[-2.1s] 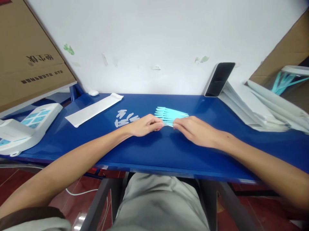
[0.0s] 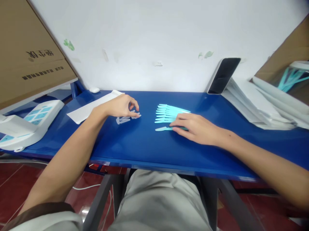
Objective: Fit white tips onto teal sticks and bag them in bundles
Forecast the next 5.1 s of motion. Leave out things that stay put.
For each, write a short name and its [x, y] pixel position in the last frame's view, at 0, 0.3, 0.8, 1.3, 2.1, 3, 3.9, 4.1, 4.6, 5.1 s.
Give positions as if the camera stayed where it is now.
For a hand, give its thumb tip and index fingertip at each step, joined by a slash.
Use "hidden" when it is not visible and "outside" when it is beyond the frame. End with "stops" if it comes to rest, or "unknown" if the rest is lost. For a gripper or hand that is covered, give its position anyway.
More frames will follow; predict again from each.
teal plastic stick: [171, 121] [171, 121] [176, 123] [181, 128] [179, 116] [179, 113] [175, 115] [175, 114] [172, 116] [174, 118]
translucent white tip: [137, 114] [140, 115] [152, 113] [153, 111] [157, 118] [160, 112] hidden hidden hidden hidden
left hand: [139, 117]/[137, 113] [142, 119]/[134, 114] [154, 115]/[151, 115] [152, 111]/[152, 110] [154, 119]/[154, 120] [161, 114]/[155, 119] [164, 111]/[153, 119] [165, 109]/[154, 118] [172, 115]/[161, 123] [150, 97]/[149, 105]
right hand: [174, 129]/[171, 129] [175, 121]/[173, 123] [178, 122]/[177, 125] [180, 123]/[180, 127] [180, 118]/[180, 118] [179, 115]/[177, 119] [178, 118]/[171, 114] [180, 117]/[171, 113] [180, 121]/[169, 116] [178, 121]/[173, 120]

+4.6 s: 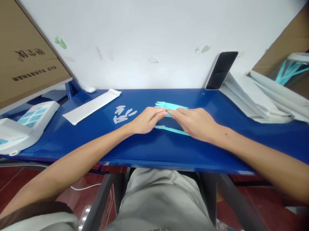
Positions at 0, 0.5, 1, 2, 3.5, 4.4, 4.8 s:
teal plastic stick: [170, 114] [172, 115] [179, 118] [172, 115] [176, 120] [178, 127] [178, 127]
teal plastic stick: hidden hidden hidden hidden [174, 113] [177, 109] [177, 106]
translucent white tip: [132, 114] [132, 114] [132, 114] [131, 112] hidden [154, 107] hidden
left hand: [169, 112]/[158, 120] [147, 95]/[146, 103] [130, 93]/[124, 102] [137, 111]/[134, 110] [154, 115]/[152, 114] [154, 109]/[153, 109] [157, 110]/[152, 114]
right hand: [178, 118]/[167, 113] [176, 118]/[171, 117] [167, 131]/[181, 123] [174, 118]/[167, 114] [176, 119]/[178, 121] [182, 108]/[179, 108] [181, 108]/[177, 107]

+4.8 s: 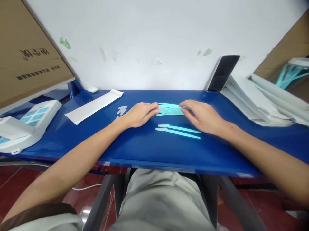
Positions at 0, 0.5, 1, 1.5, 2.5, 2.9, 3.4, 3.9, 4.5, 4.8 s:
teal plastic stick: [180, 108] [179, 112] [177, 112] [178, 114] [177, 117] [178, 121] [178, 125] stops
translucent white tip: hidden hidden hidden hidden [164, 115] [162, 118] [161, 122] stops
translucent white tip: hidden [131, 112] [131, 112] hidden hidden hidden [131, 112] [141, 111] [154, 109] [154, 111]
left hand: [159, 111]/[154, 115] [165, 115]/[155, 120] [169, 115]/[159, 120] [166, 118]/[158, 117] [164, 116]/[155, 120] [152, 108]/[147, 111] [135, 114]/[130, 111] [152, 117]/[145, 116] [154, 110]/[151, 110] [153, 112]/[151, 112]
right hand: [183, 110]/[179, 109] [182, 111]/[181, 112] [178, 114]/[177, 114] [180, 115]/[176, 115] [176, 119]/[170, 115] [178, 118]/[169, 120] [178, 122]/[170, 124] [179, 117]/[177, 116] [180, 115]/[180, 116] [182, 111]/[180, 110]

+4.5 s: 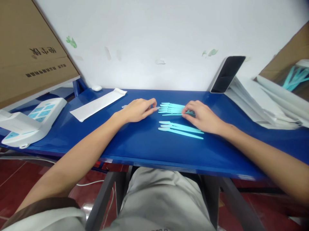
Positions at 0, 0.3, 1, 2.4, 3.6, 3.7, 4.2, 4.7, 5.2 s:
translucent white tip: [157, 108] [158, 111] [155, 120] [159, 107] [162, 107] [163, 108] [165, 109] [166, 110] [167, 111]
left hand: [157, 109]/[154, 109] [156, 111]/[154, 112] [158, 112]/[156, 113] [158, 110]/[160, 109] [165, 111]/[164, 108] [165, 110]/[164, 110] [166, 110]/[165, 111] [169, 113]/[168, 114] [170, 112]/[167, 114]
right hand: [183, 114]/[183, 116] [186, 111]/[184, 110] [182, 116]/[180, 115] [180, 117]/[178, 117] [185, 108]/[182, 110] [185, 108]/[183, 110] [184, 110]/[183, 112] stops

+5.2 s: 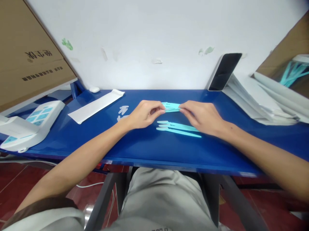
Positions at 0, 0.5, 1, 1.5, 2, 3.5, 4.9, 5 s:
teal plastic stick: [179, 110] [177, 110] [182, 115] [180, 122] stops
teal plastic stick: hidden hidden [174, 111] [174, 111] [178, 112] [182, 103] [181, 107] [181, 107]
translucent white tip: [164, 110] [167, 109] [167, 116] [163, 121] stops
translucent white tip: hidden hidden hidden [125, 107] hidden [158, 102] [163, 108] [164, 108]
left hand: [167, 111]/[164, 113] [171, 111]/[169, 112] [134, 104]/[130, 105] [128, 108]/[124, 108] [141, 102]/[144, 100] [160, 104]/[156, 103] [167, 111]/[165, 109] [167, 110]/[165, 108]
right hand: [181, 110]/[178, 111] [177, 112]/[174, 114] [179, 116]/[175, 117] [182, 112]/[173, 111] [183, 112]/[178, 112] [189, 104]/[184, 105] [183, 106]/[180, 109] [182, 107]/[180, 110]

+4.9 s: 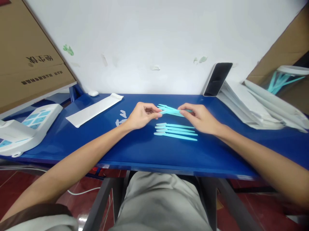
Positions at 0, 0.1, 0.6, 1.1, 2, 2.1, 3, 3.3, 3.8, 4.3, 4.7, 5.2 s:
teal plastic stick: [178, 112] [178, 112] [175, 122] stops
translucent white tip: [161, 112] [161, 112] [159, 123] stops
translucent white tip: hidden hidden [122, 112] [124, 110] hidden hidden [152, 105] [155, 106] [157, 110] [157, 111] stops
left hand: [165, 115]/[162, 113] [165, 114]/[163, 113] [126, 103]/[116, 110] [127, 111]/[124, 108] [139, 110]/[141, 109] [138, 109]/[138, 108] [153, 104]/[150, 103] [157, 107]/[154, 109] [159, 108]/[154, 109] [157, 109]/[152, 114] [157, 111]/[150, 117] [156, 111]/[149, 118]
right hand: [180, 111]/[177, 113] [179, 111]/[177, 115] [178, 119]/[174, 121] [181, 116]/[176, 119] [182, 115]/[178, 116] [182, 114]/[178, 114] [180, 115]/[177, 114] [179, 117]/[180, 118] [178, 116]/[179, 118] [180, 115]/[180, 117] [180, 116]/[177, 116] [179, 114]/[177, 115]

